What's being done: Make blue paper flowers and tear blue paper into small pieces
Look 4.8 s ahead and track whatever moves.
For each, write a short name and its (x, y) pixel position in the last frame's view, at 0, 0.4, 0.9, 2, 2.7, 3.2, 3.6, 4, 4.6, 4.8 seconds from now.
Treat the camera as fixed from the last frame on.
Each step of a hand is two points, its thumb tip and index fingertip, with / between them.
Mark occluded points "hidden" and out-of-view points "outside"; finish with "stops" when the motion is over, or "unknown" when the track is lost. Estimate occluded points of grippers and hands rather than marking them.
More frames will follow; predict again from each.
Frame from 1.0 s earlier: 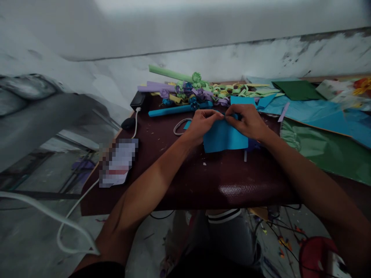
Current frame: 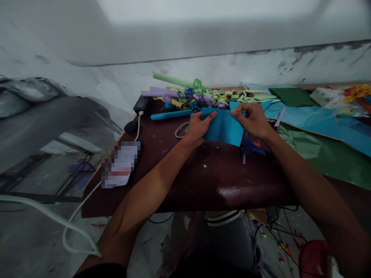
blue paper piece: (232, 128) (232, 125) (236, 116) (236, 105) (212, 137) stops
blue paper piece: (212, 126) (211, 123) (215, 122) (174, 95) (213, 116) (218, 123) (222, 118) (225, 119) (223, 126) (226, 130)
left hand: (220, 109)/(215, 116) (217, 106)/(212, 115) (220, 114)/(214, 115) (177, 93)/(174, 98) (213, 119)/(213, 114) (222, 126)/(221, 119) (217, 121)/(213, 110) (218, 119)/(213, 115) (221, 122)/(218, 111) (226, 123)/(221, 111)
right hand: (230, 111)/(235, 117) (231, 110)/(237, 112) (236, 109)/(242, 113) (235, 108)/(243, 94) (230, 123)/(228, 99) (227, 128)/(230, 123) (229, 122)/(230, 110) (227, 119)/(229, 105) (228, 123)/(227, 118) (225, 126)/(230, 126)

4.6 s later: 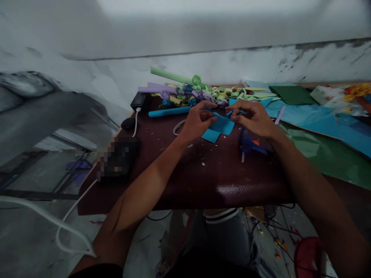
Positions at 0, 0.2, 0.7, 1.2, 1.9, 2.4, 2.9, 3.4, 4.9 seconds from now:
blue paper piece: (223, 124) (225, 128) (225, 119) (225, 120) (224, 123) (225, 124) (223, 119) (222, 117) (225, 111)
left hand: (221, 119)/(217, 108) (225, 121)/(220, 108) (223, 115)/(218, 110) (224, 113)/(219, 110) (224, 113)/(218, 112) (226, 116)/(221, 113) (221, 111)/(217, 108) (220, 109)/(215, 106) (231, 127)/(224, 117)
right hand: (228, 120)/(226, 115) (224, 124)/(229, 123) (225, 120)/(235, 121) (224, 123)/(239, 124) (223, 124)/(241, 126) (227, 112)/(243, 122) (225, 122)/(239, 126) (226, 129)/(240, 129) (226, 110)/(238, 116)

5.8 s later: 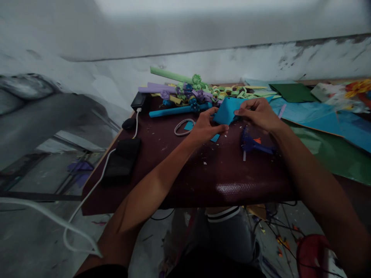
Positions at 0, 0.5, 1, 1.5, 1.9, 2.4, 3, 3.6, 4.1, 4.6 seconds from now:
blue paper piece: (227, 112) (225, 116) (226, 118) (227, 118) (230, 123) (227, 129) (224, 133) (225, 129) (222, 120) (220, 119)
left hand: (232, 127)/(224, 117) (234, 130)/(226, 119) (227, 114)/(221, 122) (231, 116)/(216, 124) (227, 117)/(218, 120) (225, 121)/(223, 121) (223, 121)/(224, 125) (226, 115)/(223, 120) (225, 112)/(220, 114) (223, 111)/(221, 111)
right hand: (229, 111)/(241, 117) (232, 111)/(240, 113) (232, 113)/(233, 111) (237, 102)/(238, 113) (230, 117)/(235, 108) (226, 121)/(231, 121) (223, 125)/(227, 125) (225, 118)/(230, 121) (227, 113)/(235, 120) (228, 110)/(234, 119)

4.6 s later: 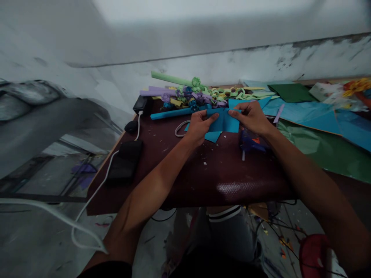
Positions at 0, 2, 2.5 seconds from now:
blue paper piece: (219, 120) (197, 115) (192, 123)
small blue paper piece: (231, 121) hidden (203, 121)
left hand: (221, 112)/(220, 112) (199, 118)/(191, 107) (191, 113)/(190, 110)
right hand: (227, 111)/(233, 119) (223, 133)/(228, 136) (219, 138)/(221, 137)

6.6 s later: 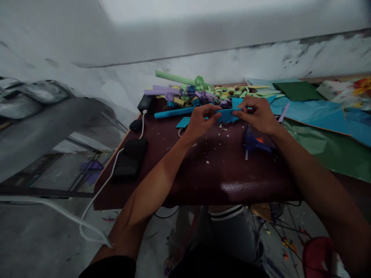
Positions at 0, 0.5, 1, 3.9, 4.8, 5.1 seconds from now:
blue paper piece: (227, 116) (228, 117) (226, 115) (234, 132) (227, 123) (226, 120)
right hand: (230, 113)/(241, 115) (231, 113)/(242, 117) (231, 114)/(242, 120) (225, 125)/(230, 127) (235, 119)/(241, 121) (237, 114)/(241, 112)

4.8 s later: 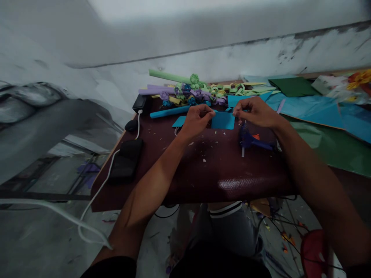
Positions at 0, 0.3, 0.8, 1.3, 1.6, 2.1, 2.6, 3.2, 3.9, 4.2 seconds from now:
blue paper piece: (223, 120) (222, 118) (225, 123) (204, 102) (226, 121) (215, 113) (217, 112) (219, 109) (219, 112) (221, 119)
left hand: (216, 112)/(212, 117) (216, 113)/(213, 117) (224, 118)/(221, 121) (198, 96)/(195, 103) (222, 115)/(220, 117) (210, 103)/(204, 111) (214, 103)/(210, 111) (223, 111)/(218, 104) (214, 113)/(212, 107) (216, 117)/(219, 113)
right hand: (231, 116)/(237, 118) (233, 110)/(236, 109) (222, 120)/(225, 119) (240, 109)/(241, 108) (223, 117)/(223, 115) (230, 114)/(233, 111) (219, 116)/(222, 117) (219, 114)/(226, 115) (226, 106)/(231, 108) (224, 111)/(223, 102)

